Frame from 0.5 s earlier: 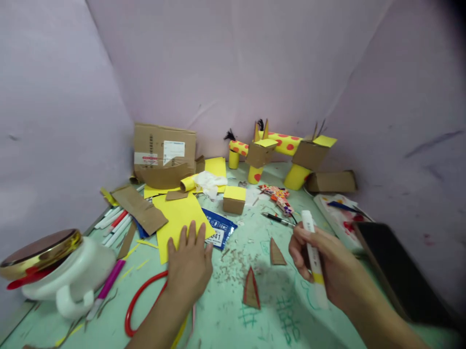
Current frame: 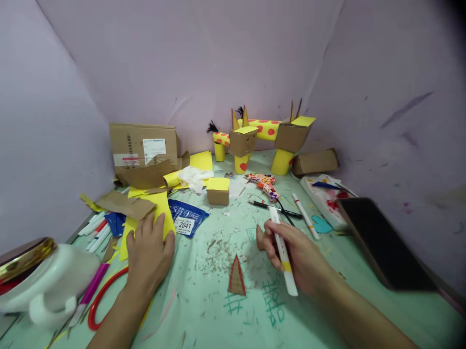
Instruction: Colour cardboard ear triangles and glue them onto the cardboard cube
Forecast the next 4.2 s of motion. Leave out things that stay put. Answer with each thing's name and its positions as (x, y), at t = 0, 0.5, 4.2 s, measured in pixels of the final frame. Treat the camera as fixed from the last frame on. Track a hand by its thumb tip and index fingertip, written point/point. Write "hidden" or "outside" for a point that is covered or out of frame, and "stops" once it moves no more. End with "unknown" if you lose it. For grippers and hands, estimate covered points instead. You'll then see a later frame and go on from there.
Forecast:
white marker with yellow tip: (283, 251) (284, 248) (304, 250)
large yellow paper sheet: (149, 218) (142, 230) (142, 230)
scissors with red and yellow handles: (115, 291) (125, 290) (125, 290)
left hand: (169, 228)/(164, 216) (202, 238)/(205, 235) outside/(261, 333)
right hand: (265, 221)/(270, 238) (268, 218)/(270, 236) (280, 238)/(275, 240)

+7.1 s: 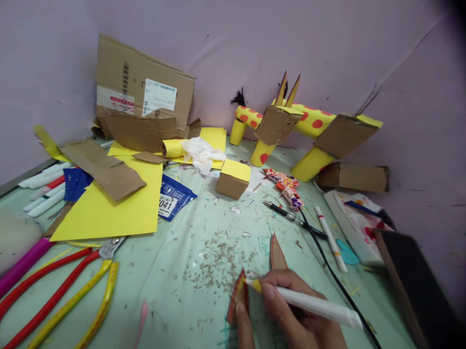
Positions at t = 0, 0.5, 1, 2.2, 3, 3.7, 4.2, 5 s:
white marker with yellow tip: hidden (303, 303) (298, 302) (298, 313) (299, 332) outside (303, 332) outside
red-edged cardboard triangle: hidden hidden (245, 288) (240, 305) stops

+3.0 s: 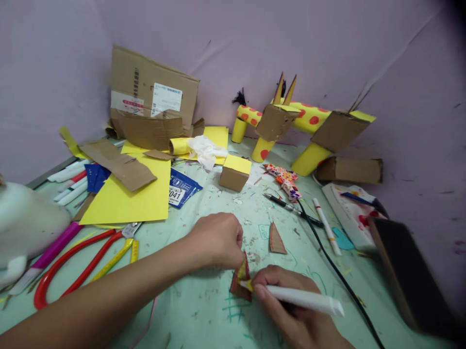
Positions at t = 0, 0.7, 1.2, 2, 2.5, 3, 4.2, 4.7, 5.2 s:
white marker with yellow tip: (293, 297) (294, 310) (296, 297) (298, 312) (306, 286) (297, 283) (299, 286) (319, 314) (307, 319)
right hand: (257, 286)/(252, 298) (257, 293)/(252, 306) (259, 286)/(254, 297) (258, 296)/(255, 308) (266, 271)/(262, 283) (263, 274)/(258, 286) (264, 277)/(261, 295) (277, 296)/(275, 299) (276, 300)/(266, 294)

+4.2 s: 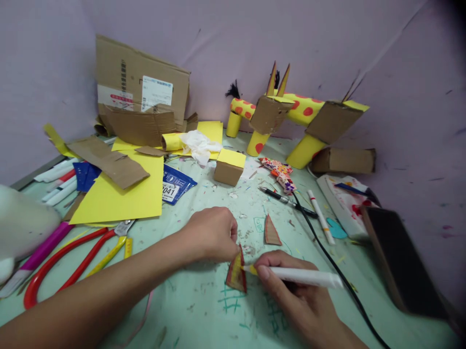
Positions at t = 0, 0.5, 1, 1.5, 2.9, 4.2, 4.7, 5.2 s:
white marker with yellow tip: (293, 275) (311, 301) (300, 307) (298, 315) (305, 319) (300, 320) (296, 316) (303, 307)
right hand: (258, 268)/(256, 286) (272, 286)/(269, 289) (270, 291)/(261, 285) (269, 299)/(260, 301) (272, 298)/(265, 306) (266, 303)/(264, 317) (265, 301)/(258, 308) (270, 292)/(264, 304)

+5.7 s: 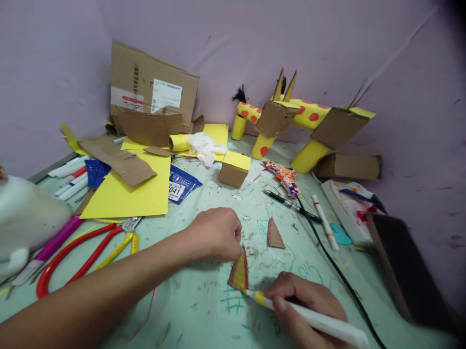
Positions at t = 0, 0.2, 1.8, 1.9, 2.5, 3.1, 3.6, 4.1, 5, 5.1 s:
white marker with yellow tip: (306, 315) (304, 311) hidden hidden (304, 315) (301, 306) (301, 303) (294, 299) (352, 275) (365, 255)
left hand: (234, 250)/(236, 251) (234, 249)/(236, 250) (234, 249)/(236, 251) (233, 249)/(236, 251) (233, 249)/(236, 250) (235, 248)/(235, 250) (235, 247)/(235, 249) (235, 246)/(234, 251) (251, 274)/(272, 258) (262, 285)/(277, 266)

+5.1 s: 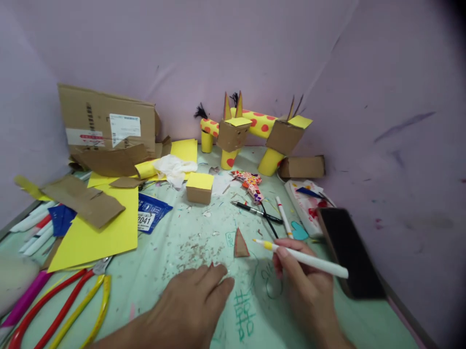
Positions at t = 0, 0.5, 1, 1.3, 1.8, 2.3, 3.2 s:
white marker with yellow tip: (301, 257) (281, 245) (280, 245) (277, 246) (267, 248) (269, 249) (280, 253)
left hand: (218, 304)/(233, 282) (232, 275)/(248, 249) (241, 275)/(242, 273) (243, 277)/(245, 271) (245, 279)/(247, 270) (242, 278)/(247, 270) (239, 275)/(244, 272)
right hand: (276, 248)/(273, 246) (263, 238)/(260, 240) (263, 238)/(257, 239) (259, 240)/(255, 237) (255, 246)/(246, 236) (256, 245)/(248, 239) (263, 245)/(256, 243)

